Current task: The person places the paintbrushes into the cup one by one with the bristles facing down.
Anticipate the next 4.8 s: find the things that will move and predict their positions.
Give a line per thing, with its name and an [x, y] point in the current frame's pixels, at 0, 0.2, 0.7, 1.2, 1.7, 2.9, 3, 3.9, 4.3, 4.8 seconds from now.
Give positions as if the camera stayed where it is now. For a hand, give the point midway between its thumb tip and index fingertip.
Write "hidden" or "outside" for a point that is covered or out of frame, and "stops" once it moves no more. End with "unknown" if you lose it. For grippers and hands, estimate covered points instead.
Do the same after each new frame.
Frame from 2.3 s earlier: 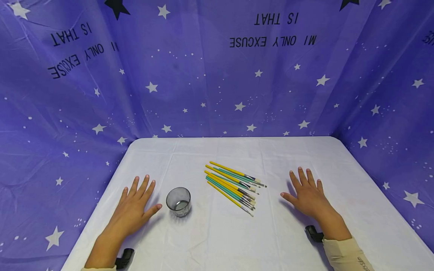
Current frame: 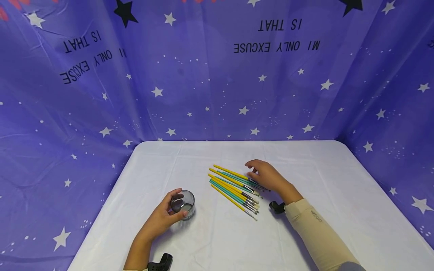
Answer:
thick yellow paintbrush: [238, 175] [238, 175] [238, 175] [238, 175] [237, 175] [228, 169] [227, 169] [213, 166] [204, 162] [190, 168]
right hand: [246, 171] [241, 170] [233, 166] [230, 171] [230, 174] [224, 167] [223, 166] [211, 158] [203, 154] [189, 159]

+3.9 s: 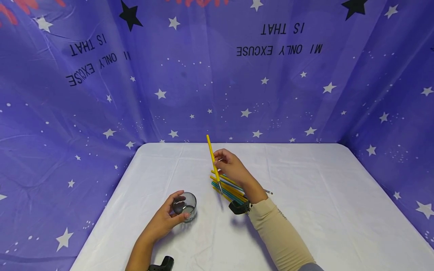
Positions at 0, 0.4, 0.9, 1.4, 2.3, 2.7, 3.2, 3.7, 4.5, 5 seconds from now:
thick yellow paintbrush: [215, 168] [206, 164] [193, 170] [189, 181] [189, 188] stops
right hand: [213, 160] [205, 156] [191, 161] [187, 174] [189, 182] [200, 180] [219, 174] [229, 172] [238, 180] [238, 180]

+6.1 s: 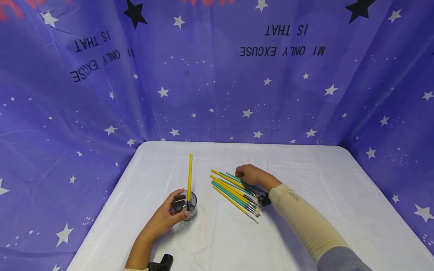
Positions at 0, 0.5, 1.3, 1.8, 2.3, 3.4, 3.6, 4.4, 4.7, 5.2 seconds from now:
thin teal paintbrush: [248, 183] [248, 183] [245, 183] [243, 181] [233, 177] [207, 170] [204, 170] [198, 168] [194, 173] [191, 182]
right hand: [238, 179] [239, 179] [240, 181] [240, 179] [230, 175] [206, 167] [203, 167] [197, 166] [194, 169] [190, 178]

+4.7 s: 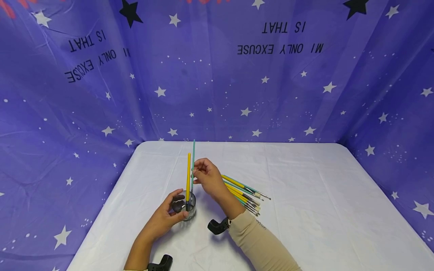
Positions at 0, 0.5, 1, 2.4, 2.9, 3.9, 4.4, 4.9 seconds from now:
thin teal paintbrush: [193, 173] [189, 182] [186, 189] stops
right hand: [193, 169] [189, 178] [186, 188] [233, 172] [240, 178] [239, 183] stops

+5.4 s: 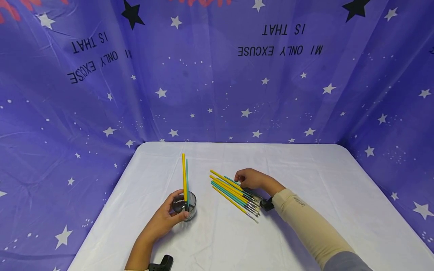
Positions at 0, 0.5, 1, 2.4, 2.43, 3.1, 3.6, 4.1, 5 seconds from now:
teal paintbrush: [245, 187] [245, 186] [240, 182] [204, 184] [204, 185] [198, 177] [193, 183] [189, 188] [189, 189]
right hand: [239, 186] [239, 183] [234, 177] [202, 172] [202, 172] [197, 166] [193, 172] [188, 180] [207, 176]

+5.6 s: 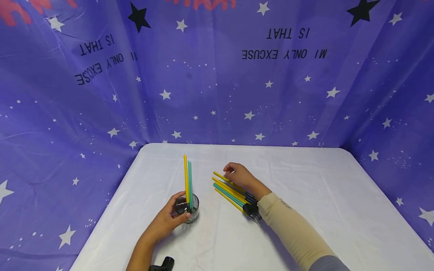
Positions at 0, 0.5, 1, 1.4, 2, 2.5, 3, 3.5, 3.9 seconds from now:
yellow paintbrush: [237, 187] [237, 187] [237, 187] [237, 186] [237, 185] [235, 181] [229, 182] [220, 188] [214, 188]
right hand: [224, 175] [227, 180] [226, 182] [227, 182] [227, 180] [226, 175] [221, 172] [214, 178] [208, 177]

